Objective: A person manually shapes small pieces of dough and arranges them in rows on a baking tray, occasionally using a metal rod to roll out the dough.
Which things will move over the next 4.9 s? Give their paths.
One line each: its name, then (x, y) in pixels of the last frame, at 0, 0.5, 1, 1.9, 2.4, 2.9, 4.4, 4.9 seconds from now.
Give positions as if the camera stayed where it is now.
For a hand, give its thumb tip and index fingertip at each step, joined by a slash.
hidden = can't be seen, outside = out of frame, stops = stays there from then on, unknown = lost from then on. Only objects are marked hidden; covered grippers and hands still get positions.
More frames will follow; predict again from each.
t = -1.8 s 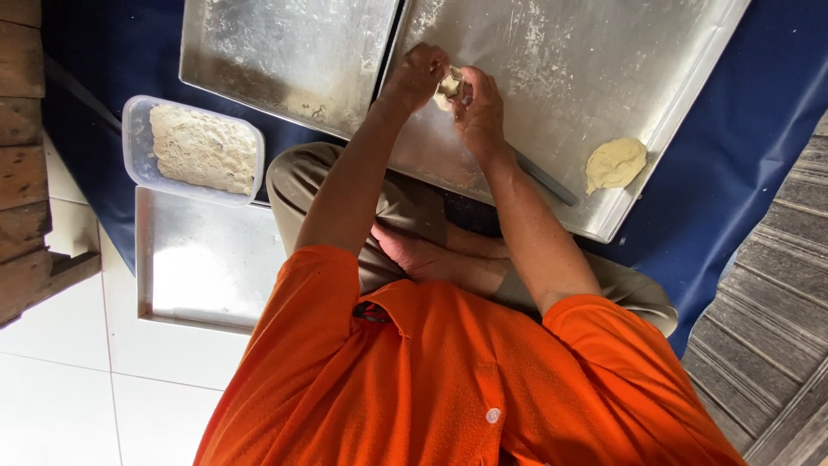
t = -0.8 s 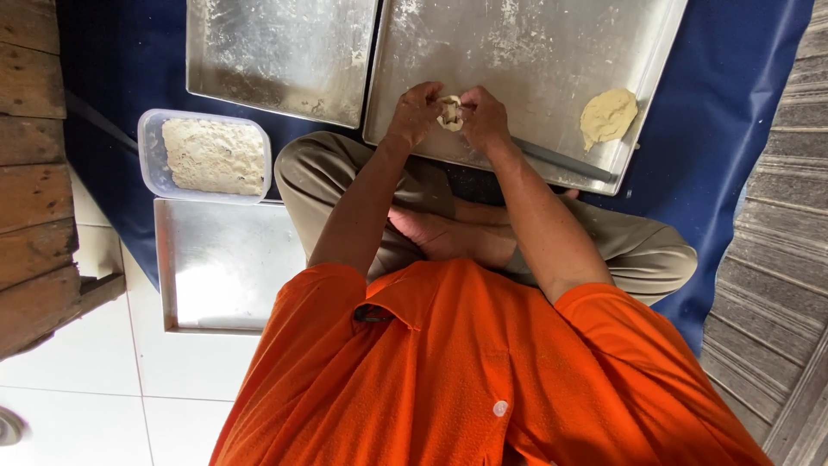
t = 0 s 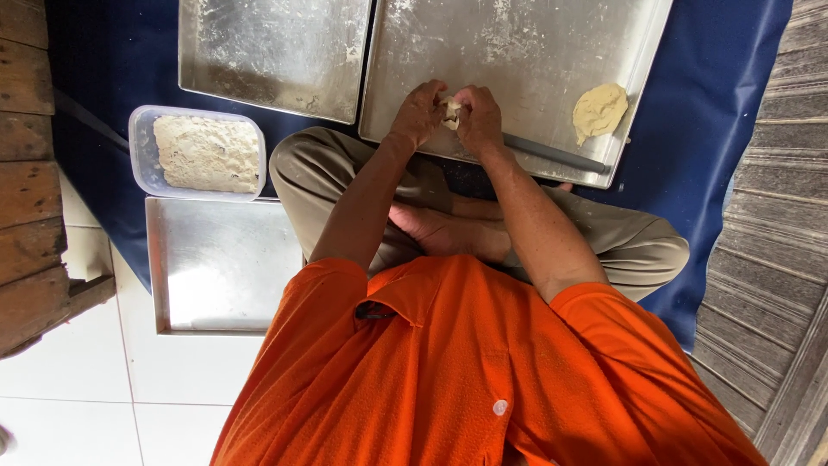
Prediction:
star-shaped metal cookie cutter: (453, 113) (449, 115) (450, 118) (448, 118) (444, 121) (443, 117) outside outside
small piece of pale dough: (452, 119) (452, 122) (449, 124) (439, 124) (436, 130) (408, 123) hidden hidden
star-shaped dough cookie: hidden hidden hidden hidden hidden (442, 117) outside outside
left hand: (439, 112)/(445, 89) (437, 108)/(445, 104) (433, 113)/(441, 112) (437, 122)/(437, 121) (429, 124)/(431, 131) (397, 117)/(399, 117) (436, 65)/(431, 45) (435, 67)/(429, 49)
right hand: (468, 112)/(458, 102) (468, 113)/(462, 104) (470, 113)/(464, 109) (462, 129)/(443, 106) (461, 126)/(443, 115) (454, 131)/(449, 97) outside outside

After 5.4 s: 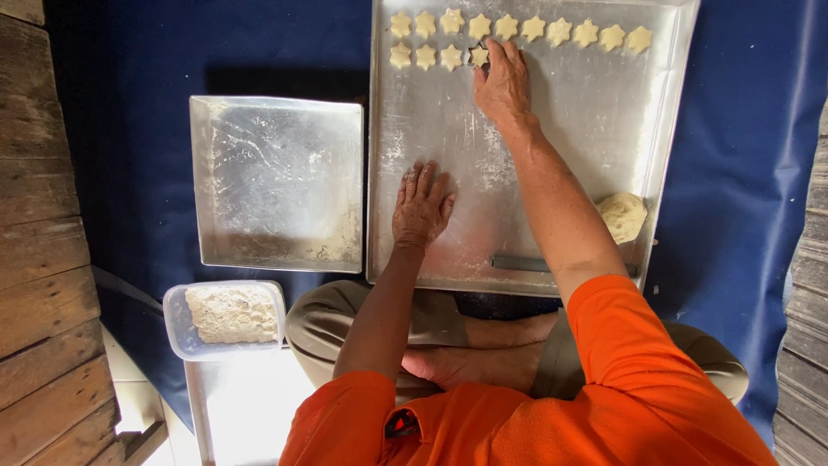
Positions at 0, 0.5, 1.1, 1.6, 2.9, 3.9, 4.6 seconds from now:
star-shaped metal cookie cutter: (479, 57) (476, 55) (476, 55) (487, 101) (561, 349) stops
star-shaped dough cookie: (479, 57) (476, 55) (477, 55) (597, 96) stops
left hand: (451, 195)/(443, 173) (452, 195)/(444, 174) (451, 195)/(443, 173) (451, 194)/(443, 171) (445, 201)/(444, 200) (575, 198)/(598, 202) (587, 216)/(607, 203)
right hand: (479, 68)/(488, 41) (475, 69)/(485, 41) (474, 70)/(483, 41) (488, 114)/(491, 86) (582, 226)/(585, 214) (626, 233)/(623, 234) (630, 237)/(618, 232)

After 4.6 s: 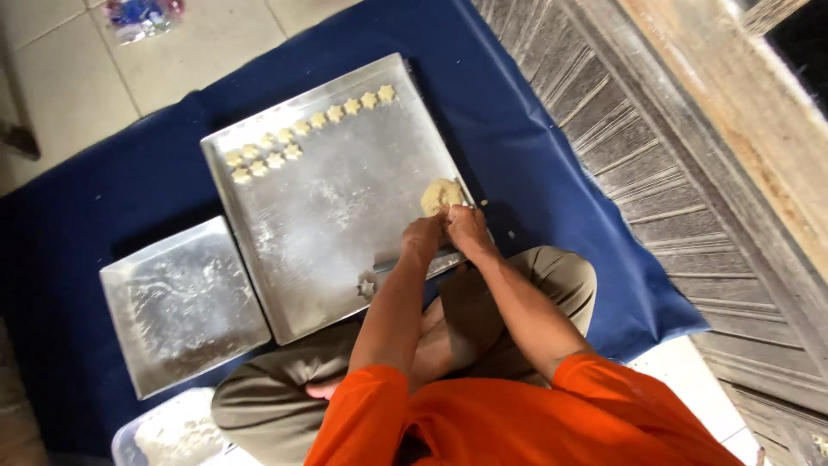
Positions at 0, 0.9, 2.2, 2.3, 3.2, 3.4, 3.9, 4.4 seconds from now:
left hand: (434, 230)/(445, 215) (392, 240)/(389, 234) (391, 226)/(407, 225) (377, 238)/(393, 232) (348, 261)/(348, 247) (339, 265)/(340, 247) (344, 264)/(343, 249) (341, 260)/(339, 254)
right hand: (449, 222)/(443, 224) (407, 246)/(406, 243) (408, 251)/(410, 234) (394, 256)/(392, 240) (348, 258)/(348, 257) (346, 269)/(347, 260) (353, 269)/(346, 259) (348, 262)/(341, 247)

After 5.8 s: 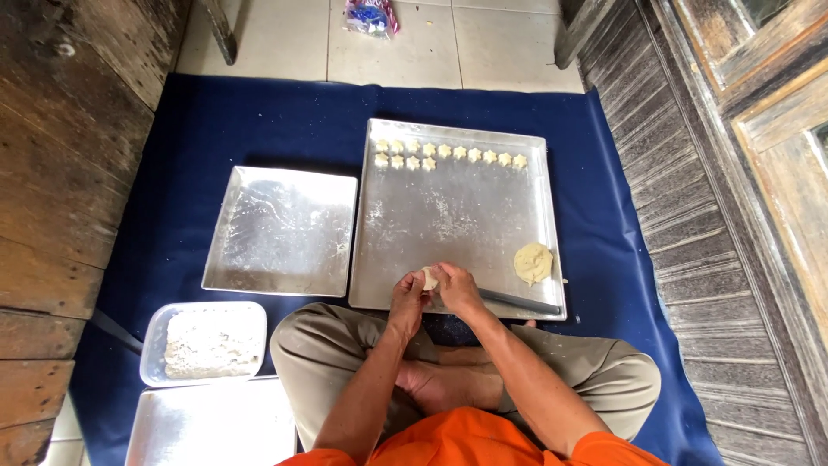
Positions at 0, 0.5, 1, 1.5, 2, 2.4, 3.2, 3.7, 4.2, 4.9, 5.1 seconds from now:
left hand: (421, 270)/(428, 279) (428, 271)/(431, 279) (422, 268)/(422, 263) (421, 266)/(427, 269) (434, 275)/(424, 259) (418, 266)/(428, 274) (415, 264)/(423, 261) (423, 271)/(428, 268) (417, 277)/(422, 272) (437, 272)/(432, 262) (431, 273)/(433, 272)
right hand: (434, 270)/(430, 268) (435, 276)/(438, 269) (422, 279)/(427, 259) (434, 269)/(431, 267) (433, 267)/(430, 253) (429, 262)/(425, 262) (433, 258)/(428, 256) (429, 277)/(427, 265) (423, 282)/(424, 263) (433, 280)/(435, 276) (440, 281)/(444, 285)

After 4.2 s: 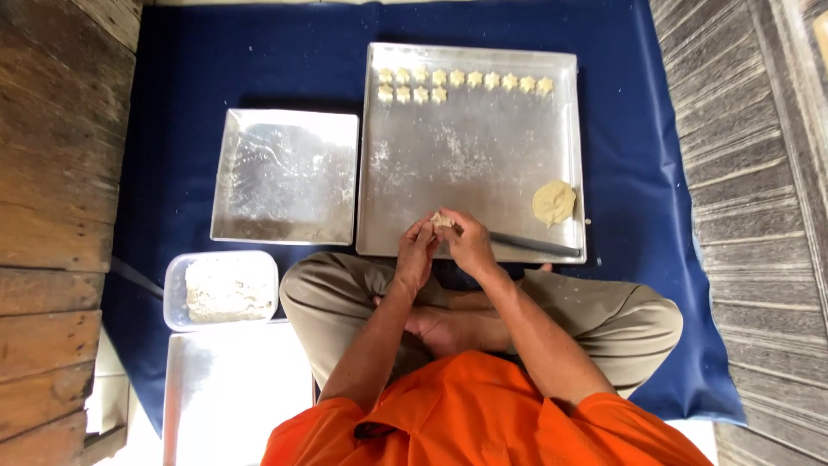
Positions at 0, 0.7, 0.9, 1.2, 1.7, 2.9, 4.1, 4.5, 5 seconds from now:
small piece of pale dough: (441, 221) (449, 220) (450, 223) (459, 217) (467, 214) (478, 212) (472, 215) (477, 206) (475, 216)
left hand: (432, 223)/(437, 218) (451, 220)/(447, 208) (445, 221)/(448, 218) (447, 219)/(445, 202) (461, 218)/(466, 219) (473, 231)/(459, 191) (464, 216)/(468, 211) (470, 214)/(475, 208) (461, 210)/(470, 207)
right hand: (437, 230)/(439, 209) (446, 230)/(449, 225) (453, 231)/(459, 234) (467, 225)/(471, 223) (483, 212)/(468, 209) (485, 219)/(488, 200) (484, 219)/(480, 212) (485, 210)/(487, 195) (490, 209)/(490, 195)

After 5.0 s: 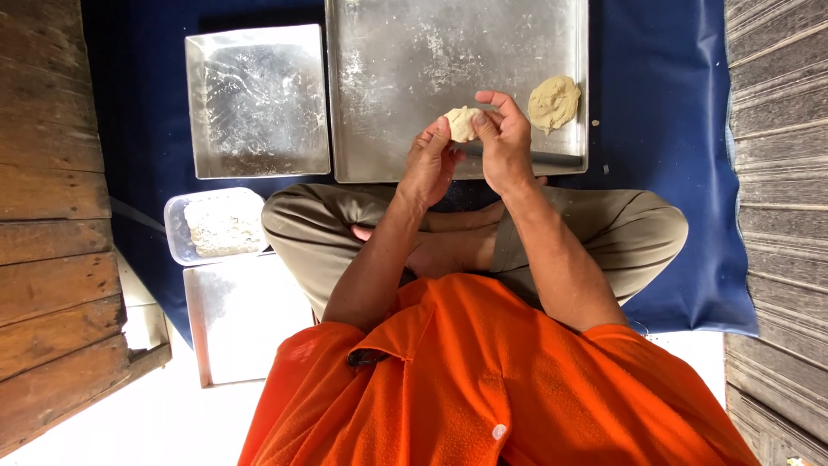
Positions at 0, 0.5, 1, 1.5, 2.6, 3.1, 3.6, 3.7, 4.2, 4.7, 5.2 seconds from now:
small piece of pale dough: (462, 124) (461, 121) (459, 114) (455, 122) (455, 125) (453, 121) (455, 128) (455, 128) (442, 122) (449, 144) (455, 141)
left hand: (445, 118)/(458, 114) (452, 121)/(457, 114) (465, 131)/(456, 107) (451, 132)/(446, 103) (438, 121)/(444, 113) (442, 119)/(436, 106) (450, 131)/(447, 119) (443, 131)/(443, 119) (441, 129)/(441, 117) (437, 125)/(446, 124) (444, 137)/(447, 134)
right hand: (478, 114)/(479, 97) (470, 118)/(471, 101) (476, 110)/(477, 105) (468, 121)/(466, 104) (469, 118)/(470, 109) (455, 134)/(466, 109) (463, 133)/(493, 97) (465, 135)/(493, 93) (461, 119)/(476, 86) (451, 138)/(448, 135) (451, 144)/(461, 116)

